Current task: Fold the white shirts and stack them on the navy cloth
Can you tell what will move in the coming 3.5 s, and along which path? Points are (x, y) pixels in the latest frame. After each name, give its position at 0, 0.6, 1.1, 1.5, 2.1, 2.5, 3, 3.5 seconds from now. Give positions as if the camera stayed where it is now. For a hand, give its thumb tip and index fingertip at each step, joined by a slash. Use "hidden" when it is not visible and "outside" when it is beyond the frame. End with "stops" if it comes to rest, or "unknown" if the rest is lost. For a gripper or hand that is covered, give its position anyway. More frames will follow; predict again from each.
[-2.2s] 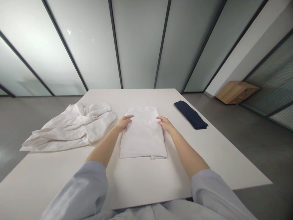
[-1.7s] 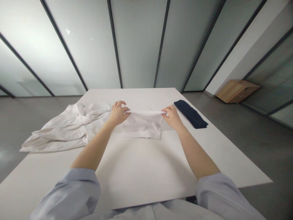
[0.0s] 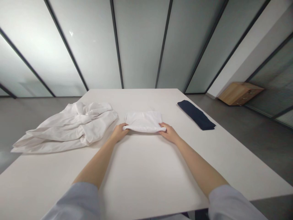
white shirt: (144, 122) (145, 124) (144, 123) (144, 126) (144, 126) (143, 127) (143, 128) (140, 129)
left hand: (129, 129)/(130, 128) (130, 133)/(132, 127) (130, 131)/(131, 125) (130, 133)/(133, 131) (127, 125)/(128, 127) (124, 126)/(123, 123) (134, 130)/(131, 124) (121, 122)/(120, 119)
right hand: (159, 133)/(157, 127) (160, 132)/(157, 128) (159, 131)/(157, 125) (159, 134)/(156, 130) (161, 127)/(162, 130) (160, 126)/(163, 120) (153, 133)/(152, 127) (149, 126)/(149, 122)

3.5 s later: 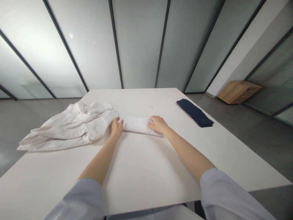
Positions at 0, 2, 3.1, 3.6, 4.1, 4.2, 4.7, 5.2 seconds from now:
white shirt: (140, 126) hidden (197, 110) stops
white shirt: (94, 123) (94, 123) (94, 123) (94, 123) (94, 123) (89, 120) (98, 117) (146, 115)
left hand: (121, 120)/(120, 118) (122, 120)/(121, 119) (127, 126)/(126, 125) (127, 126)/(126, 125) (110, 112)/(110, 110) (104, 110)/(104, 109) (86, 102)/(85, 99) (137, 117)/(136, 111)

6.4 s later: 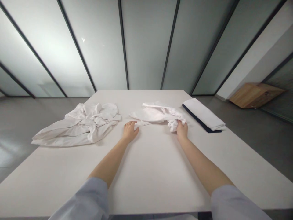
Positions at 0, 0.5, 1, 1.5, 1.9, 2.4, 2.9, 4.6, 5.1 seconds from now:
white shirt: (158, 116) (154, 116) (150, 121) (150, 117) (150, 119) (149, 125) (148, 127) (148, 137) (148, 137)
left hand: (137, 128)/(137, 123) (143, 132)/(142, 126) (127, 123)/(127, 118) (144, 132)/(142, 128) (144, 131)/(143, 123) (141, 133)/(140, 136) (142, 134)/(141, 125) (127, 107)/(130, 108) (125, 118)/(130, 119)
right hand: (177, 120)/(175, 119) (159, 129)/(156, 124) (155, 133)/(154, 133) (158, 133)/(158, 130) (158, 130)/(155, 128) (163, 126)/(162, 125) (159, 132)/(160, 126) (150, 115)/(148, 107) (154, 121)/(153, 124)

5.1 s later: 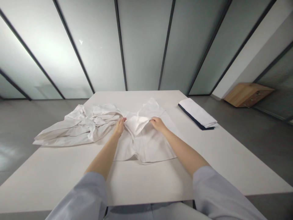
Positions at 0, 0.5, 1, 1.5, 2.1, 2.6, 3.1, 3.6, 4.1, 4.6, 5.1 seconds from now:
white shirt: (146, 136) (151, 134) (147, 144) (145, 138) (148, 140) (148, 150) (151, 154) (152, 152) (152, 152) (148, 147) (146, 148)
left hand: (124, 118)/(128, 119) (134, 130)/(136, 126) (134, 125)/(134, 120) (107, 110)/(106, 107) (140, 129)/(138, 123) (142, 122)/(140, 119) unknown
right hand: (152, 120)/(151, 123) (168, 118)/(168, 114) (156, 134)/(157, 125) (161, 129)/(166, 125) (156, 127)/(158, 121) (156, 128)/(157, 123) (156, 133)/(156, 126) (156, 133)/(156, 126) (154, 131)/(155, 123) (152, 125)/(155, 119) (153, 127)/(155, 121)

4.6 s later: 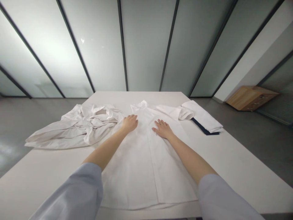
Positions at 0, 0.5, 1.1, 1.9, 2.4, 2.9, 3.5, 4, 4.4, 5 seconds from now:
left hand: (137, 121)/(137, 118) (121, 117)/(120, 115) (137, 125)/(131, 120) (140, 127)/(135, 122) (136, 127)/(134, 123) (136, 127)/(134, 123) (136, 127)/(134, 124) (136, 127)/(134, 124) (135, 127)/(132, 120) (132, 126)/(135, 123)
right hand: (153, 128)/(155, 122) (153, 130)/(156, 123) (154, 129)/(156, 123) (155, 125)/(160, 120) (165, 120)/(164, 118) (174, 107)/(173, 105) (165, 117)/(166, 119) (177, 103)/(182, 98) (150, 131)/(149, 131) (166, 123)/(168, 128)

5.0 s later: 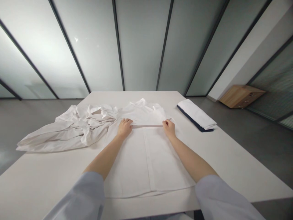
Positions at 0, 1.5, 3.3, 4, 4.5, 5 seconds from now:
left hand: (130, 125)/(133, 122) (118, 148)/(120, 145) (113, 118)/(109, 114) (136, 130)/(137, 129) (134, 130)/(136, 127) (132, 128)/(134, 122)
right hand: (164, 122)/(165, 126) (164, 121)/(166, 125) (152, 130)/(153, 124) (152, 130)/(152, 124) (145, 135)/(144, 123) (163, 116)/(162, 114)

